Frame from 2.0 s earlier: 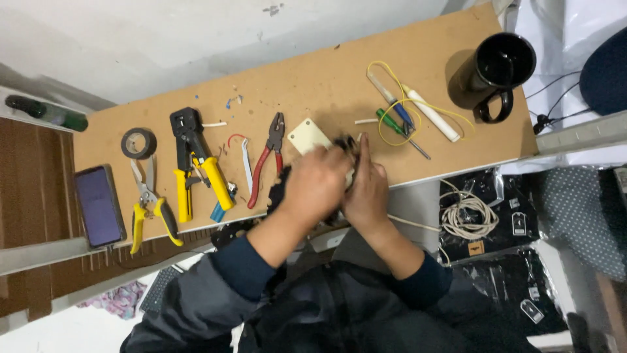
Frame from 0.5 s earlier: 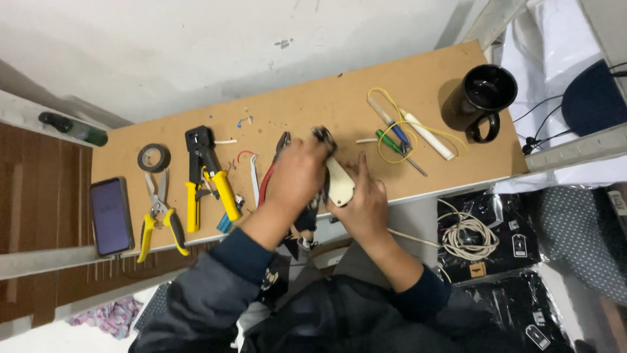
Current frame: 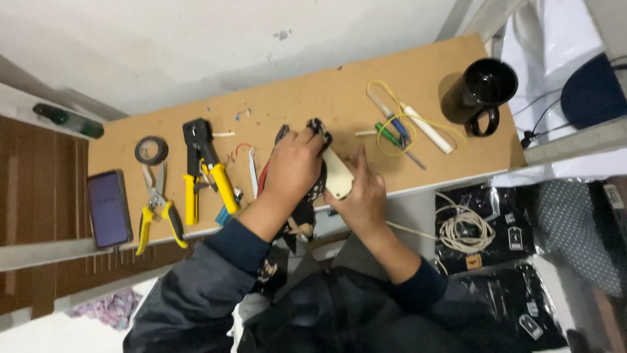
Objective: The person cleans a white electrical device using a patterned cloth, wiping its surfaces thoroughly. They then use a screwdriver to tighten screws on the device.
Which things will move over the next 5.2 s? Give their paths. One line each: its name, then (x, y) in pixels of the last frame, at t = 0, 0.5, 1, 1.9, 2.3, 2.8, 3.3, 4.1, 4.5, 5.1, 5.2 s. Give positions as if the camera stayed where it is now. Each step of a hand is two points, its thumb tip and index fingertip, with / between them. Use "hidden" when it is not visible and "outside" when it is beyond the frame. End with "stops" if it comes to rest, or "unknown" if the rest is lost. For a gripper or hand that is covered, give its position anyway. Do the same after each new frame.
black and beige patterned cloth: (306, 204) (305, 208) (312, 220) (305, 228) (308, 211) (276, 194) (302, 206) (288, 228) (301, 236) (290, 223) (291, 222)
off-white power strip: (332, 169) (333, 170) (323, 162) (324, 163) (330, 169) (320, 155) (328, 165) (315, 159) stops
left hand: (315, 150)/(319, 147) (314, 157)/(319, 150) (321, 177)/(327, 176) (324, 172)/(326, 168) (317, 162)/(320, 159) (328, 177)/(333, 175) (308, 156)/(311, 150) (266, 204)/(272, 194) (248, 209)/(264, 205) (254, 228)/(258, 233) (255, 232)/(260, 238)
right hand: (329, 192)/(361, 145) (328, 190)/(360, 146) (321, 182)/(342, 157) (323, 192)/(340, 157) (322, 192)/(341, 159) (324, 191)/(341, 157) (323, 189)/(342, 156) (310, 189)/(310, 212) (362, 183)/(338, 205) (333, 182)/(327, 202) (330, 177)/(324, 197)

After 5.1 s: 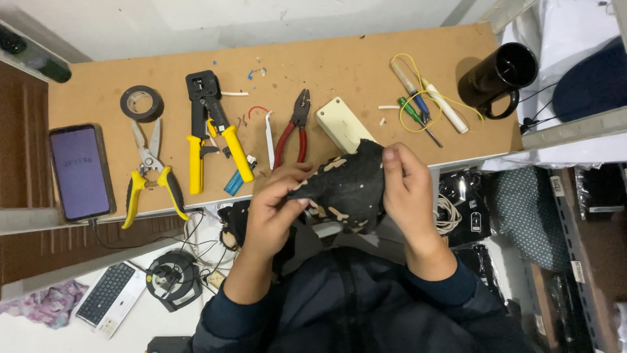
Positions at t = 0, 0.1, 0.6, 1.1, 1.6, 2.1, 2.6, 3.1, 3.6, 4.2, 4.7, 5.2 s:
black and beige patterned cloth: (345, 188) (343, 188) (344, 195) (331, 192) (344, 185) (360, 191) (354, 197) (351, 195) (364, 196) (338, 173) (330, 185) (335, 173)
left hand: (311, 191)/(310, 198) (305, 197)/(308, 204) (328, 222)/(331, 230) (325, 166)/(320, 158) (340, 130)/(341, 131) (355, 150)/(355, 149) (352, 151)/(353, 148) (341, 137)/(342, 134) (359, 157)/(361, 152) (328, 140)/(328, 134) (338, 135)/(327, 135) (339, 129)/(321, 131)
right hand: (392, 147)/(379, 168) (389, 142)/(375, 164) (373, 137)/(364, 151) (355, 170)/(383, 122) (351, 164)/(372, 125) (356, 161)/(376, 123) (354, 162)/(374, 125) (353, 161)/(373, 126) (355, 164)/(373, 126) (354, 160)/(375, 127) (358, 166)/(373, 127) (359, 165)/(373, 127)

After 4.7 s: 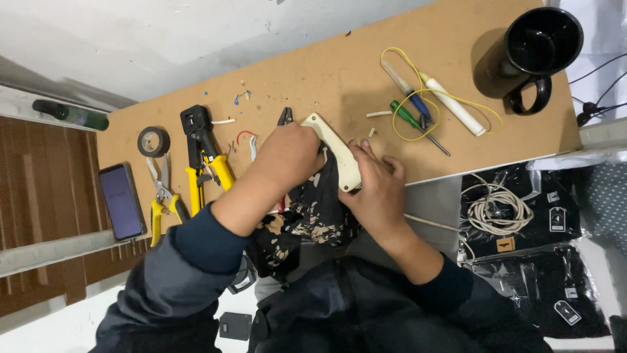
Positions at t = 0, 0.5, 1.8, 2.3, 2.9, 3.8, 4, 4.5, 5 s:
black and beige patterned cloth: (313, 208) (316, 197) (324, 202) (325, 203) (314, 195) (325, 250) (334, 267) (432, 221) (348, 174)
off-white power strip: (335, 152) (338, 152) (336, 144) (334, 145) (329, 150) (310, 160) (310, 160) (305, 150) (312, 143)
left hand: (319, 154)/(309, 155) (316, 151)/(301, 152) (345, 162)/(333, 167) (342, 161)/(331, 163) (326, 177)/(294, 145) (310, 231)/(328, 220) (313, 262)/(328, 259) (300, 167)/(287, 150) (328, 170)/(292, 128)
right hand: (342, 186)/(351, 146) (344, 185)/(352, 144) (348, 182)/(354, 145) (344, 181)/(352, 146) (340, 183)/(350, 143) (345, 261)/(334, 223) (350, 290)/(361, 272) (475, 224)/(498, 189) (347, 169)/(348, 166)

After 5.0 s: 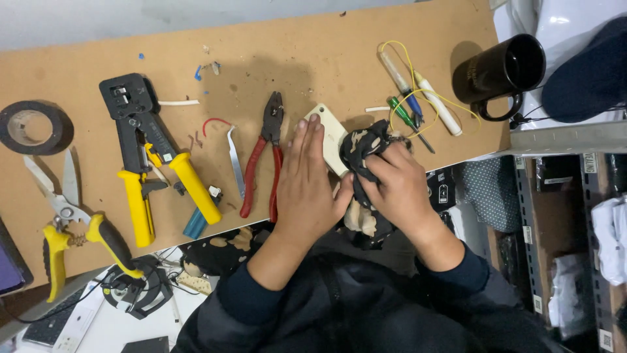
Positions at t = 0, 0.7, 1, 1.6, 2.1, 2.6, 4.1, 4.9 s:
black and beige patterned cloth: (364, 176) (362, 174) (372, 180) (369, 182) (365, 181) (389, 184) (362, 189) (363, 185)
right hand: (360, 171)/(365, 167) (370, 159)/(369, 168) (374, 164)/(379, 175) (378, 166)/(378, 176) (372, 161)/(372, 168) (410, 160)/(408, 161) (350, 137)/(344, 137) (363, 150)/(356, 149)

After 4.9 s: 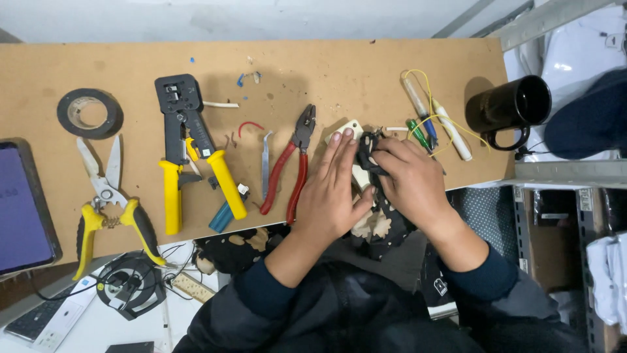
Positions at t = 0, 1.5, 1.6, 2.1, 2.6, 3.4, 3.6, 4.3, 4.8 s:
black and beige patterned cloth: (379, 196) (384, 203) (380, 201) (383, 203) (386, 204) stops
right hand: (382, 164)/(375, 162) (375, 157)/(372, 154) (371, 166)/(368, 159) (377, 172)/(374, 172) (378, 165)/(371, 163) (379, 170)/(380, 169) (377, 169)/(379, 168) (386, 177)/(390, 180) (380, 166)/(382, 166)

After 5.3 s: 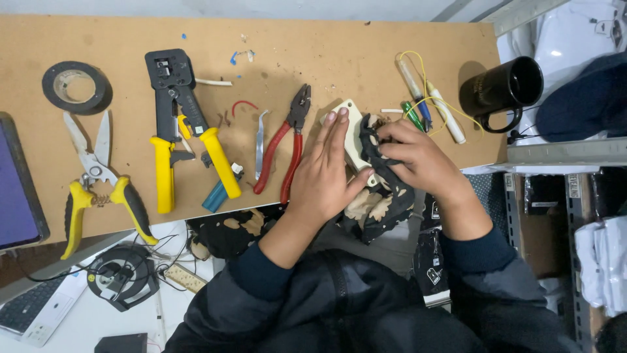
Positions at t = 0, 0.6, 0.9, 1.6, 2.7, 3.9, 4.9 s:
black and beige patterned cloth: (386, 186) (385, 187) (384, 190) (379, 179) (382, 185) (410, 179) (375, 153)
left hand: (369, 170)/(346, 117) (370, 169)/(346, 118) (369, 169)/(347, 118) (377, 179)/(347, 121) (376, 180)/(345, 122) (362, 176)/(349, 121) (347, 173)/(346, 120)
right hand: (380, 155)/(379, 155) (374, 153)/(376, 154) (377, 160)/(379, 157) (377, 162)/(380, 163) (383, 167)/(391, 166) (441, 167)/(434, 170) (361, 171)/(363, 164)

